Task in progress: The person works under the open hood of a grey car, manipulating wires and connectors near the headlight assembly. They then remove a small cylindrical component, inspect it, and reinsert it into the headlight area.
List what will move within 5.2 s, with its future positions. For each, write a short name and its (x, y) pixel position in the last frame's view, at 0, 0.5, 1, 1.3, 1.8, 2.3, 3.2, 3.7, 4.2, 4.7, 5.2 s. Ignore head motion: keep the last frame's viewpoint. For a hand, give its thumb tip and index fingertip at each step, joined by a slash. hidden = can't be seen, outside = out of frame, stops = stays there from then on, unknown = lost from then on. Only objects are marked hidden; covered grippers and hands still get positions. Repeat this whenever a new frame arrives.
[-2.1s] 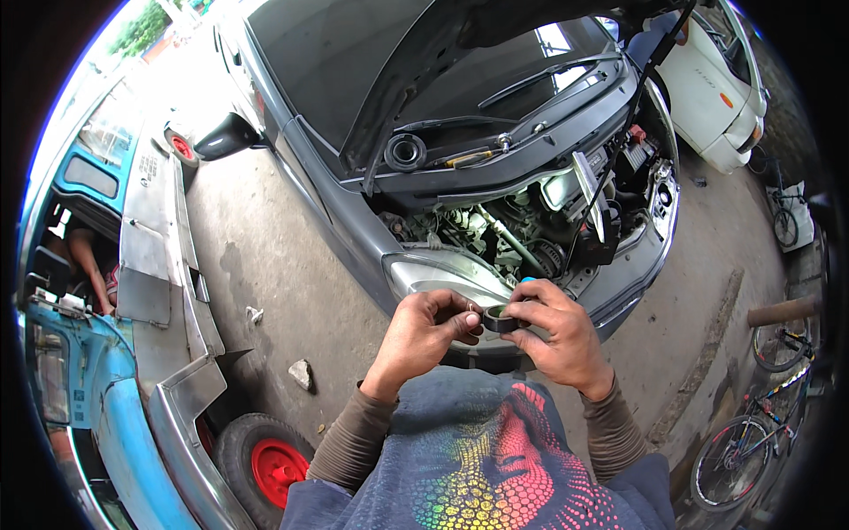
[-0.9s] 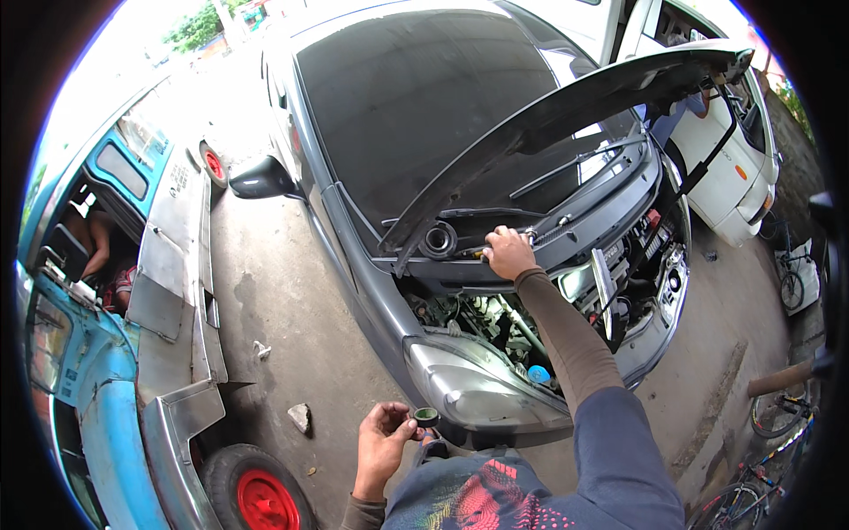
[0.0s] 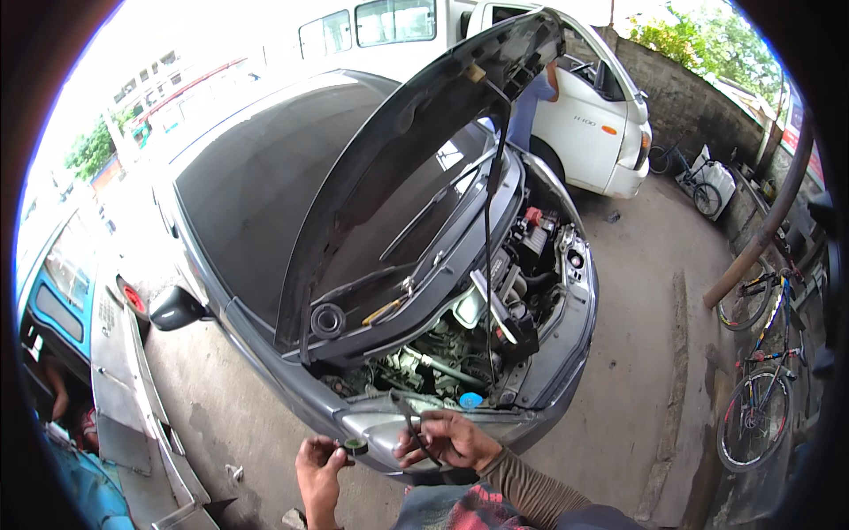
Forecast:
small black ring-shaped roll: (356, 447) (370, 445) (348, 475) (344, 499) outside outside (416, 487) (457, 464) (501, 526) (506, 529) outside
slim dark metal hand tool: (415, 427) (428, 437) (393, 472) (360, 498) (363, 526) (383, 515) (399, 366) (414, 337) stops
left hand: (342, 451)/(333, 443) (356, 446)/(340, 439) (340, 478)/(324, 473) (335, 500)/(325, 499) outside outside (408, 491)/(401, 484) (448, 472)/(441, 459) outside outside/(492, 525) outside
right hand: (431, 425)/(415, 429) (429, 451)/(429, 432) (404, 487)/(416, 477) (373, 506)/(382, 494) outside/(376, 521) (389, 519)/(403, 512) (401, 388)/(393, 374) (466, 467)/(465, 461) (518, 528)/(509, 523) outside/(508, 528) outside

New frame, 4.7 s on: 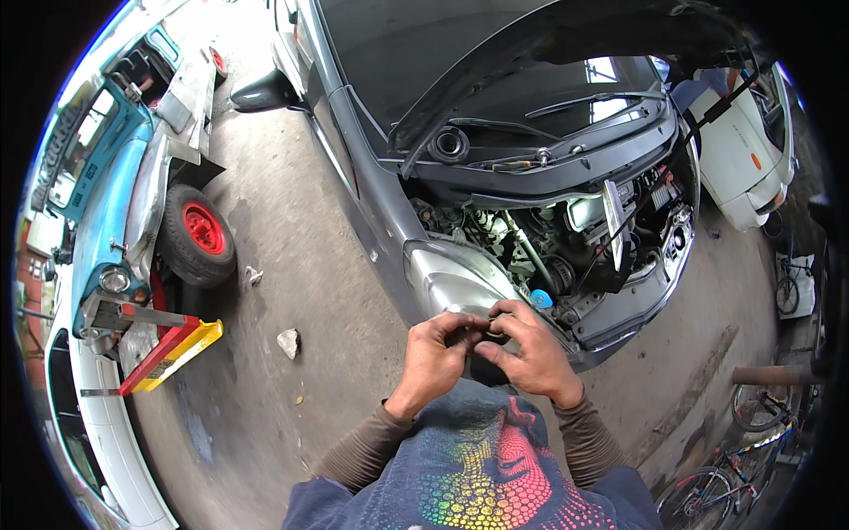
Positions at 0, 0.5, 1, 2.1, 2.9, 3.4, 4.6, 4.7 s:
small black ring-shaped roll: (492, 334) (507, 356) (501, 370) (497, 384) (500, 403) (508, 402) (659, 420) (662, 417)
left hand: (474, 336)/(482, 320) (480, 364)/(480, 360) (491, 374)/(495, 355) (484, 392)/(489, 367) (493, 412)/(486, 392) (498, 397)/(506, 388) (656, 414)/(661, 408) (659, 410)/(664, 404)
right hand: (486, 349)/(495, 334) (516, 370)/(515, 363) (506, 382)/(508, 370) (500, 401)/(505, 389) (508, 416)/(509, 409) (505, 415)/(515, 405) (659, 429)/(660, 425) (663, 428)/(663, 424)

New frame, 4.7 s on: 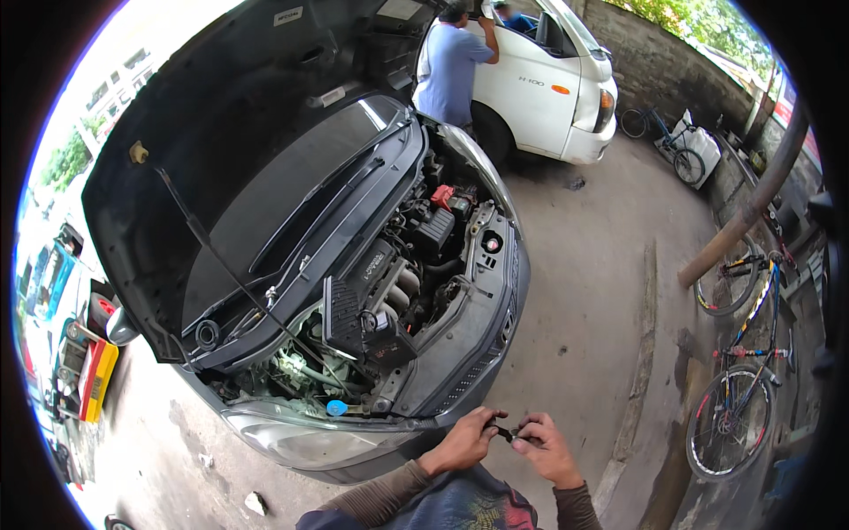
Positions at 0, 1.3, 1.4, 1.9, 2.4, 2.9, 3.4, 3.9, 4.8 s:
small black ring-shaped roll: (507, 433) (505, 302) (513, 298) (505, 288) (499, 263) (511, 241) (528, 242) (536, 221) (452, 138)
black LED work light: (361, 326) (361, 326) (361, 326) (361, 326) (361, 326) (361, 326) (346, 324) (357, 313) (411, 176)
left hand: (496, 427)/(503, 417) (486, 310)/(480, 299) (497, 313)/(495, 306) (509, 295)/(502, 292) (497, 268)/(487, 264) (514, 251)/(507, 256) (388, 320)/(366, 354) (395, 320)/(373, 345) (432, 168)/(409, 196)
right hand: (512, 445)/(518, 440) (514, 300)/(513, 298) (522, 293)/(521, 294) (516, 284)/(510, 287) (506, 258)/(499, 261) (515, 225)/(513, 235) (524, 238)/(523, 243) (536, 214)/(535, 221) (455, 136)/(454, 139)

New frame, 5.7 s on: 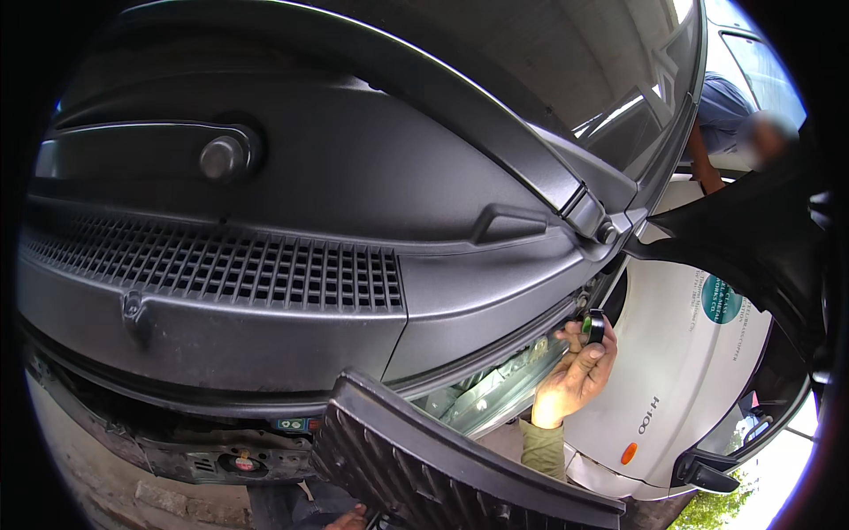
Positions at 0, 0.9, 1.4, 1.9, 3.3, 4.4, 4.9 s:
small black ring-shaped roll: (594, 326) (591, 327) (587, 327) (588, 321) hidden (141, 496) hidden
black LED work light: (444, 470) (503, 475) (469, 472) (460, 473) hidden hidden hidden
left hand: outside/(362, 518) outside/(441, 528) outside/(411, 513) outside/(381, 510) unknown
right hand: (604, 349)/(595, 324) (601, 349)/(591, 325) (594, 349)/(583, 333) (592, 341)/(582, 324) (281, 518)/(282, 518) (139, 494)/(144, 497) unknown

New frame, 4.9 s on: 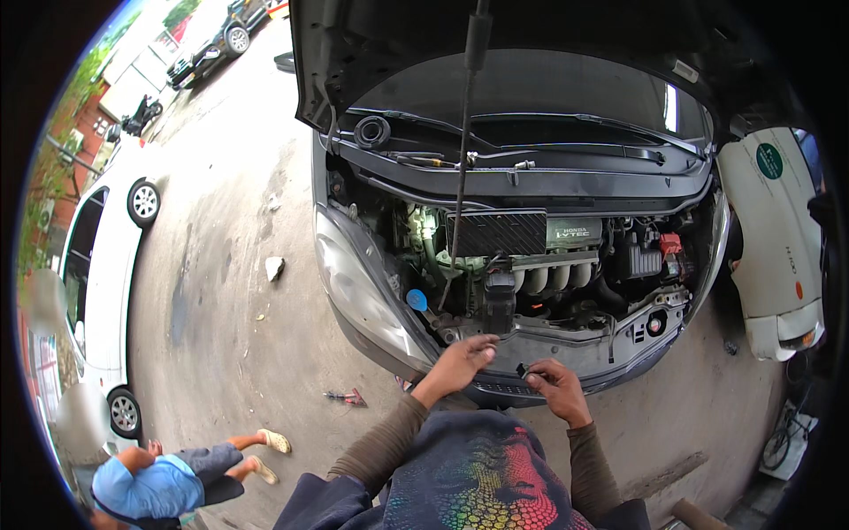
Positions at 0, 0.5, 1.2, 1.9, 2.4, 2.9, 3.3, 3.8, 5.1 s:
small black ring-shaped roll: (527, 372) (423, 365) (416, 361) (364, 331) (351, 363) (347, 368) (334, 379) (309, 364) (255, 395)
left hand: (493, 355)/(495, 341) (417, 365)/(428, 362) (409, 358)/(403, 360) (359, 334)/(368, 326) (346, 369)/(353, 371) (347, 369)/(340, 375) (330, 380)/(324, 383) (303, 363)/(316, 354) (251, 389)/(256, 385)
right hand: (530, 378)/(531, 374) (415, 375)/(424, 372) (424, 370)/(425, 366) (358, 338)/(373, 339) (345, 366)/(352, 365) (349, 370)/(352, 370) (338, 384)/(341, 383) (310, 368)/(315, 363) (244, 394)/(256, 396)

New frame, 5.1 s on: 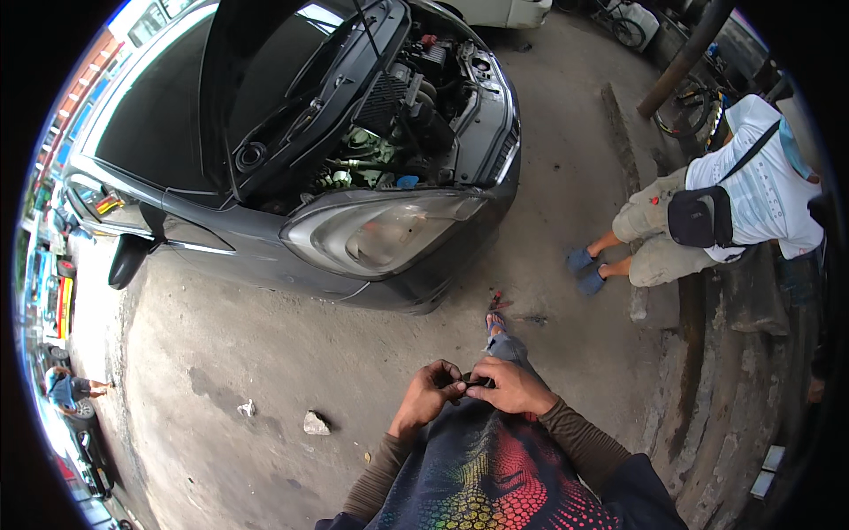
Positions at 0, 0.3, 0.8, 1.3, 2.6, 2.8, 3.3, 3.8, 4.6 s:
small black ring-shaped roll: (474, 380) (469, 321) (474, 245) (433, 220) (359, 306) (332, 365) (255, 415) (227, 393) (222, 420)
left hand: (464, 385)/(460, 379) (460, 327)/(457, 315) (471, 250)/(449, 266) (423, 227)/(423, 219) (359, 313)/(350, 304) (330, 376)/(316, 365) (266, 422)/(271, 423) (227, 396)/(232, 387) (225, 421)/(228, 414)
right hand: (471, 393)/(475, 382) (481, 338)/(477, 325) (487, 241)/(476, 243) (443, 222)/(440, 220) (366, 306)/(363, 300) (333, 370)/(332, 360) (253, 413)/(255, 416) (224, 395)/(225, 394) (218, 429)/(219, 421)

